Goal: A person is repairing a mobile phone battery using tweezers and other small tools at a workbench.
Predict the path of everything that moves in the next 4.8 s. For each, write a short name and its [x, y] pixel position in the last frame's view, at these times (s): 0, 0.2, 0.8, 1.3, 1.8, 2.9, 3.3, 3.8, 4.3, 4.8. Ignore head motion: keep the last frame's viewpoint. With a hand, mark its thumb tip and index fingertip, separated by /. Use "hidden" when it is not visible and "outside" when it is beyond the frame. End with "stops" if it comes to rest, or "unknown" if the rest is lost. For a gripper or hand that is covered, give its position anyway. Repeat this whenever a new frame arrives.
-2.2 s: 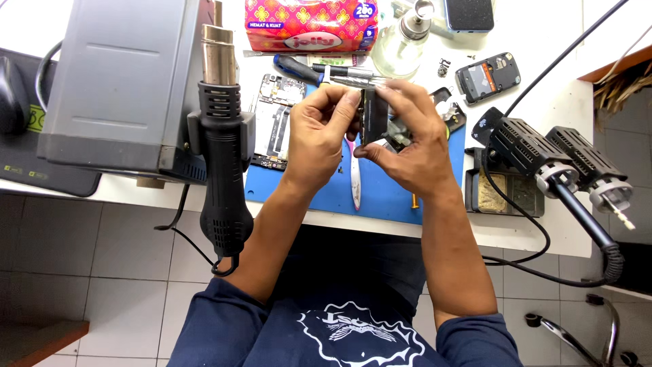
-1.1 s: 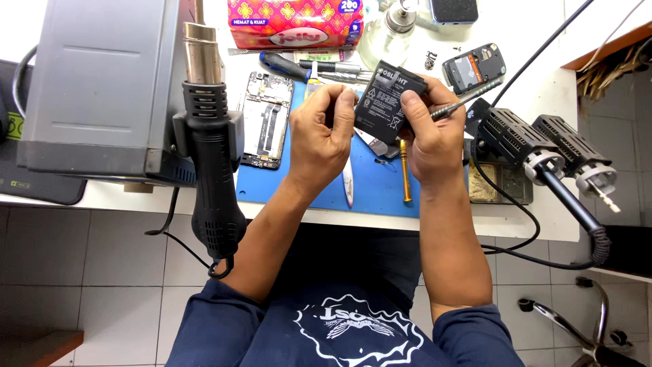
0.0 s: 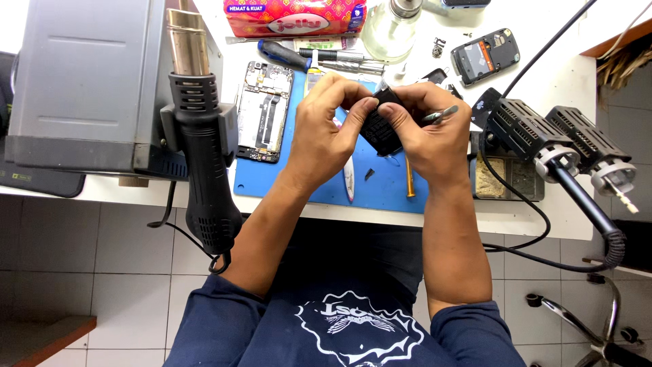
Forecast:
black phone battery: [385, 122] [384, 129] [384, 135] [383, 133] [380, 135] [383, 139] [382, 137] [382, 138] [398, 108] [375, 124]
slim metal hand tool with ribbed grip: [436, 117] [431, 118] [442, 115] [438, 111] [421, 118] [439, 118] [427, 118] [426, 119] [465, 99] [448, 110]
left hand: [375, 97]/[373, 94] [369, 97]/[373, 99] [369, 101]/[374, 115] [370, 97]/[375, 96] [367, 97]/[370, 100] [380, 110]/[380, 103] [368, 102]/[379, 103] [364, 100]/[375, 104] [370, 101]/[380, 86] [370, 94]/[379, 85]
right hand: [383, 102]/[390, 93] [381, 106]/[386, 99] [381, 111]/[385, 103] [380, 109]/[387, 101] [369, 112]/[373, 105] [379, 117]/[383, 104] [373, 113]/[378, 103] [369, 115]/[377, 104] [416, 86]/[420, 81] [394, 97]/[398, 89]

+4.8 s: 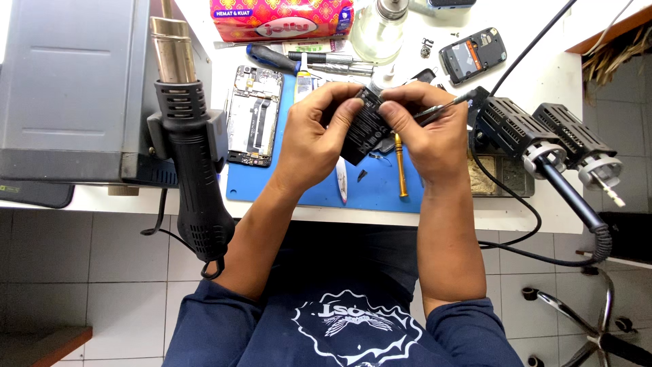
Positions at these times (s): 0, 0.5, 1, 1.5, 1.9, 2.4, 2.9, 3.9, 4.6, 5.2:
black phone battery: [365, 125] [364, 121] [359, 120] [352, 120] [356, 119] [359, 128] [362, 130] [370, 125] [368, 130] [361, 130]
slim metal hand tool with ribbed grip: [436, 110] [434, 105] [426, 105] [413, 105] [400, 117] [410, 110] [412, 106] [424, 101] [422, 99] [428, 90]
left hand: [358, 96]/[367, 86] [355, 96]/[369, 96] [353, 92]/[366, 95] [345, 89]/[357, 98] [348, 91]/[351, 103] [357, 101]/[355, 116] [361, 105]/[360, 117] [366, 102]/[370, 114] [364, 102]/[370, 114] [357, 97]/[359, 115]
right hand: [383, 98]/[387, 90] [385, 98]/[386, 98] [382, 94]/[378, 102] [373, 100]/[368, 106] [362, 104]/[372, 89] [372, 102]/[373, 102] [378, 103]/[373, 107] [380, 98]/[376, 102] [383, 96]/[378, 101] [394, 91]/[372, 95]

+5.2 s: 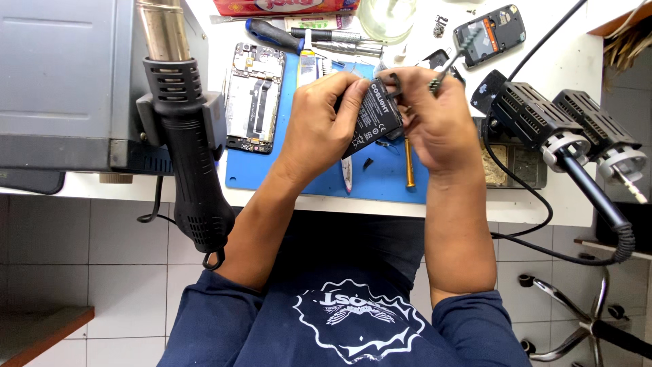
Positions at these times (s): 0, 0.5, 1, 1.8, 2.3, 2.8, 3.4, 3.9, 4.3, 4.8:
black phone battery: [369, 116] [356, 105] stops
slim metal hand tool with ribbed grip: [443, 73] [430, 90] [433, 86] [443, 87] stops
left hand: [365, 81]/[367, 100] [349, 73]/[350, 89] [349, 72]/[350, 93] [344, 71]/[352, 84] stops
right hand: [406, 74]/[382, 78] [386, 94]/[379, 95] [388, 93]/[379, 94] [392, 91]/[383, 91] [397, 88]/[381, 90] [391, 99]/[383, 92] [392, 97]/[383, 93] [392, 97]/[383, 94] [395, 92]/[383, 95] [391, 94]/[380, 86]

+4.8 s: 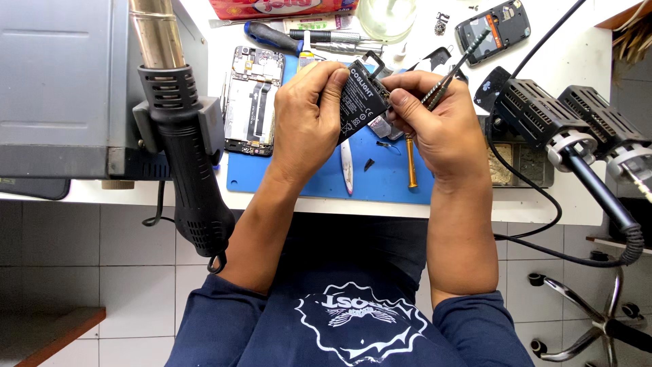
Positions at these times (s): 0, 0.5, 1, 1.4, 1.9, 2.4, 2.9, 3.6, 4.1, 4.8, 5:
black phone battery: [357, 102] [364, 95] [358, 104] [373, 122] [375, 123] [367, 131] [363, 129] [362, 132] [361, 136] [367, 133] [369, 127]
slim metal hand tool with ribbed grip: [444, 84] [458, 81] [471, 102] [446, 104] [444, 102] [431, 91] [427, 88] [422, 87] [417, 83] [427, 83] [429, 83]
left hand: [340, 70]/[347, 83] [361, 86]/[352, 60] [366, 95]/[378, 89] [372, 98]/[393, 117] [375, 106]/[388, 117] [365, 100]/[370, 111] [363, 98]/[359, 116] [363, 102]/[354, 121] [364, 105]/[343, 125] [369, 105]/[361, 121] [369, 103]/[364, 115]
right hand: [391, 94]/[379, 85] [398, 82]/[390, 73] [403, 81]/[401, 69] [405, 86]/[395, 71] [400, 91]/[389, 84] [386, 92]/[376, 93] [380, 93]/[376, 97] [376, 100]/[375, 104] [375, 104]/[378, 108] [382, 101]/[384, 106] [383, 96]/[381, 101]

